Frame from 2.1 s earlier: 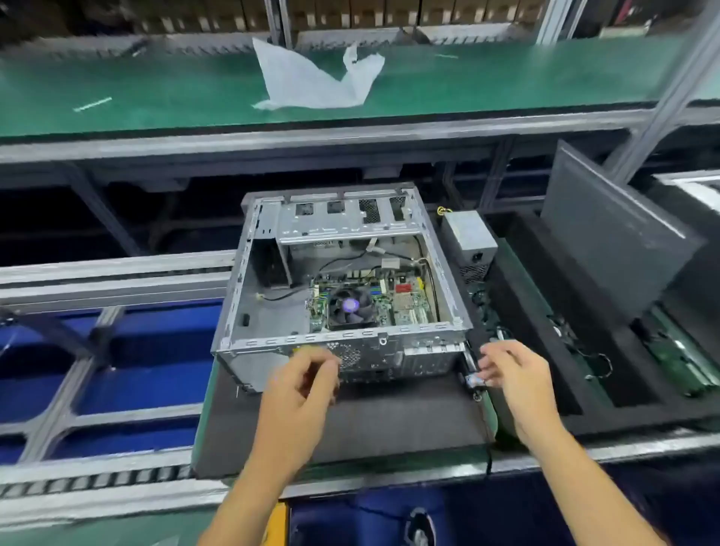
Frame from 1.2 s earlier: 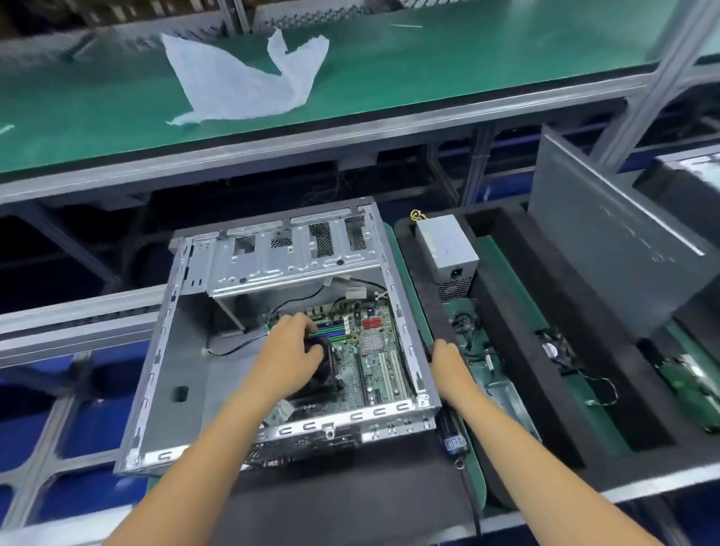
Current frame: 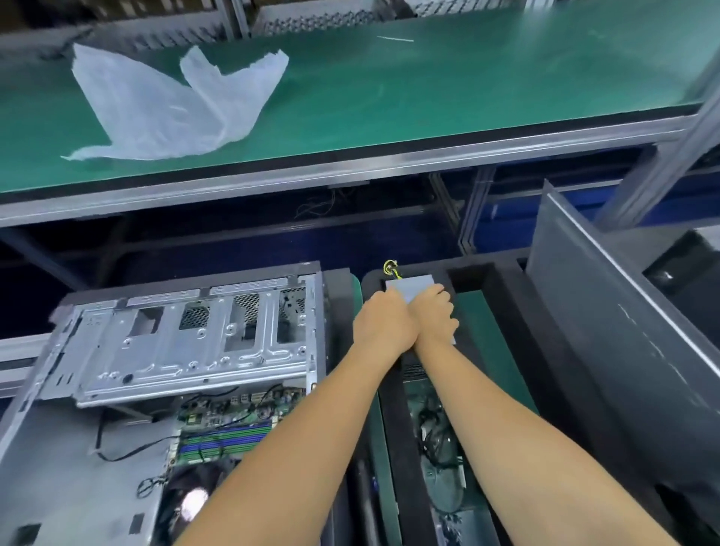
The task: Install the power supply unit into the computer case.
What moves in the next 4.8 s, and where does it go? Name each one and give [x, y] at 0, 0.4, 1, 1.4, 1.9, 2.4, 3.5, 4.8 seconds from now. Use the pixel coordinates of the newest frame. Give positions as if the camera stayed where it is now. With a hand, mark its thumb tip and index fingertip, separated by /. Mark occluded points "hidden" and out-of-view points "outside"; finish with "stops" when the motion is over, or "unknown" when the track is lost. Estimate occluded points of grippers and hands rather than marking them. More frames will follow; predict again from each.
grey power supply unit: [413, 295] [423, 268] [312, 276] [106, 427] [105, 451] [133, 427] [127, 507] [130, 500]
left hand: [401, 307]/[399, 311] [402, 263]/[402, 269] [171, 258]/[182, 278] outside outside [48, 515]/outside [47, 501]/[20, 458] [92, 450]/[82, 455]
right hand: [421, 296]/[444, 287] [431, 272]/[451, 262] [100, 292]/[278, 168] outside/[64, 439] [87, 460]/[89, 461] [112, 478]/[69, 507] [107, 493]/[79, 511] [16, 488]/[83, 465]

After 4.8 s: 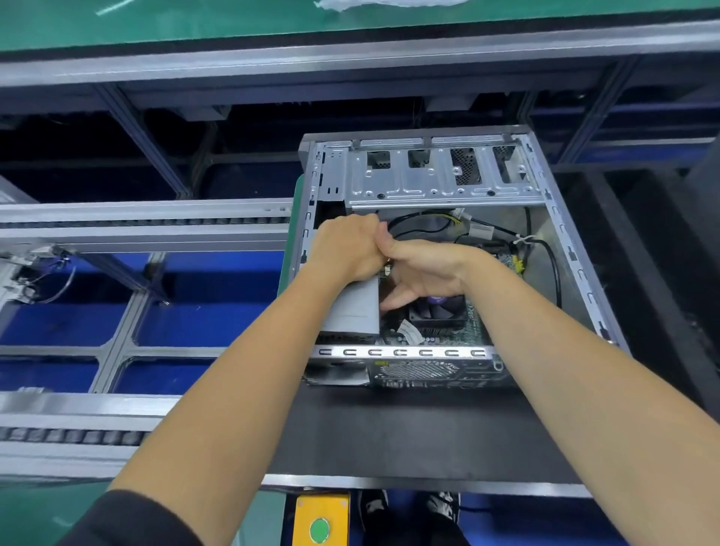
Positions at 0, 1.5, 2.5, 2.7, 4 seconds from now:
left hand: [378, 233]/[368, 237] [388, 245]/[359, 250] [378, 236]/[363, 247] [376, 233]/[360, 243] [379, 223]/[380, 230]
right hand: [372, 227]/[351, 254] [402, 254]/[376, 253] [381, 284]/[369, 260] [375, 279]/[359, 253] [365, 250]/[355, 257]

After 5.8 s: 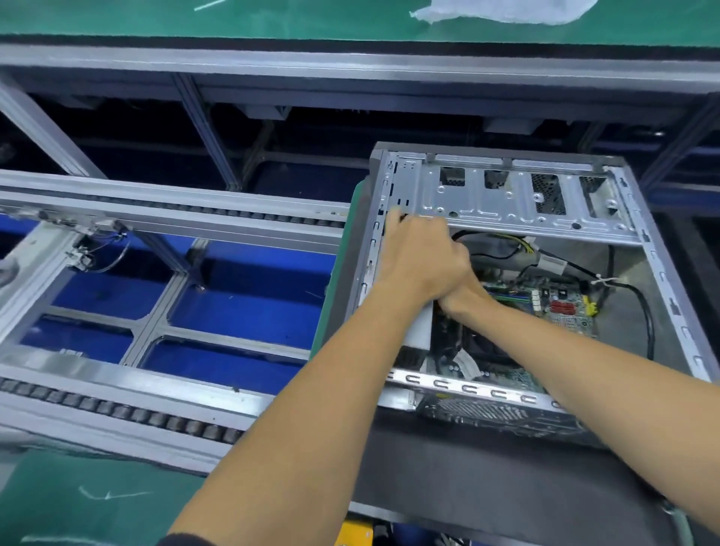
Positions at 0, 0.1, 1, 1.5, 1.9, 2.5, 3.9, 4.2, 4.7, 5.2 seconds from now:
grey power supply unit: [416, 326] [415, 327] [404, 336] [410, 357] [407, 349] [411, 349] [409, 348] [406, 348] [398, 356] [407, 353]

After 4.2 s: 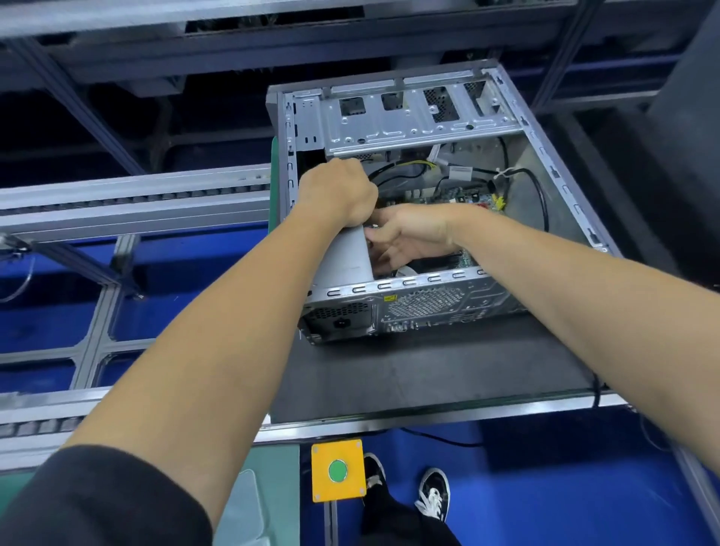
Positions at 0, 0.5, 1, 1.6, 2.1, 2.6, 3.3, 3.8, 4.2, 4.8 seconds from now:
grey power supply unit: [345, 261] [342, 267] [346, 268] [341, 250] [341, 247] [340, 248] [340, 252] [333, 253] [328, 255] [322, 254]
left hand: [354, 182]/[351, 183] [356, 182]/[343, 196] [360, 187]/[348, 195] [357, 188]/[346, 188] [353, 179]/[346, 193] [361, 173]/[346, 190] [367, 180]/[348, 195] [362, 221]/[343, 214] [361, 222]/[351, 218] [451, 137]/[456, 147]
right hand: [357, 242]/[341, 239] [344, 260]/[328, 264] [349, 243]/[343, 233] [360, 319]/[360, 241] [359, 313]/[348, 244] [366, 319]/[355, 242] [364, 318]/[374, 252] [359, 313]/[361, 238] [360, 317]/[367, 239] [475, 184]/[496, 204]

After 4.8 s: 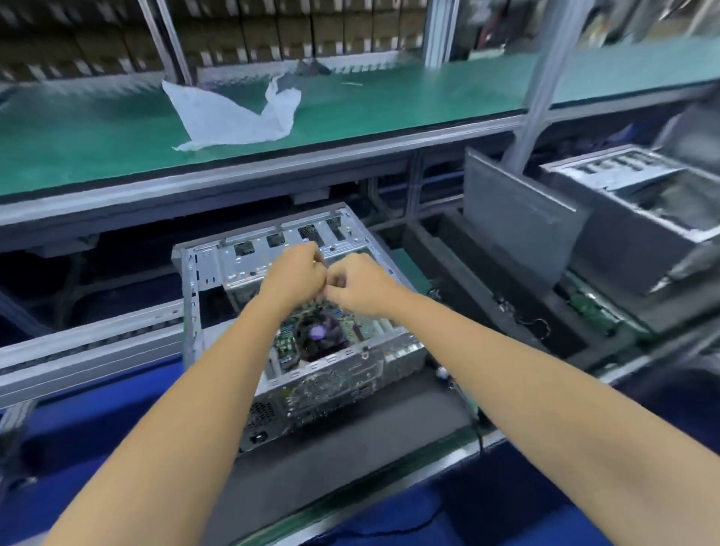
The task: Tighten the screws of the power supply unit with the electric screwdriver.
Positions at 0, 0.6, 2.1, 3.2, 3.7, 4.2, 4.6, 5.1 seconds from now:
left hand: [313, 262]/[318, 268] [480, 253]/[480, 257] [472, 335]/[474, 338] [471, 343]/[467, 337] [472, 334]/[473, 332] [474, 339]/[468, 331] [479, 357]/[475, 349] [478, 351]/[477, 347]
right hand: [329, 291]/[346, 301] [503, 263]/[498, 268] [482, 294]/[476, 301] [481, 295]/[479, 300] [481, 294]/[484, 296] [481, 293]/[479, 301] stops

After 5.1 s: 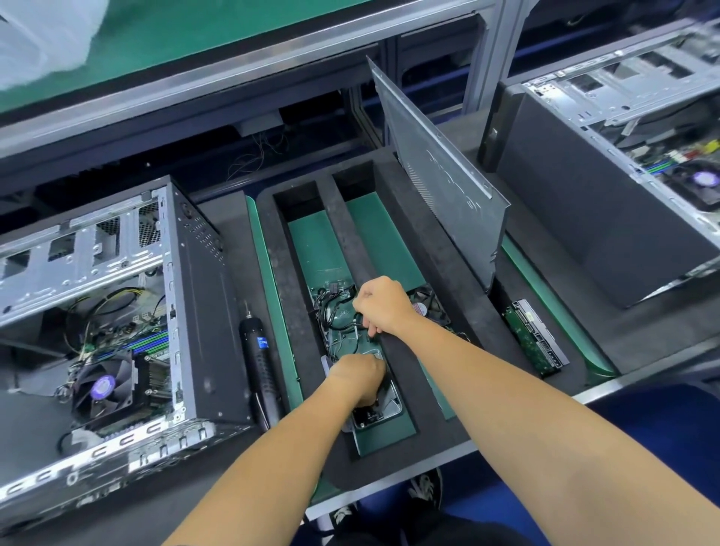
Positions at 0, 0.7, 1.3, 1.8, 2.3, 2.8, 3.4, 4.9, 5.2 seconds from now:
black electric screwdriver: [261, 367] [261, 367] [261, 367] [260, 400] [256, 399] outside outside outside outside
left hand: [362, 381]/[368, 370] [363, 358]/[368, 353] [275, 252]/[278, 254] [154, 256]/[159, 253] [151, 300]/[155, 301] [32, 376]/[45, 388] outside outside outside
right hand: [365, 303]/[362, 315] [365, 304]/[362, 314] [287, 270]/[290, 280] [265, 358]/[269, 354] [259, 337]/[273, 344] outside outside outside outside

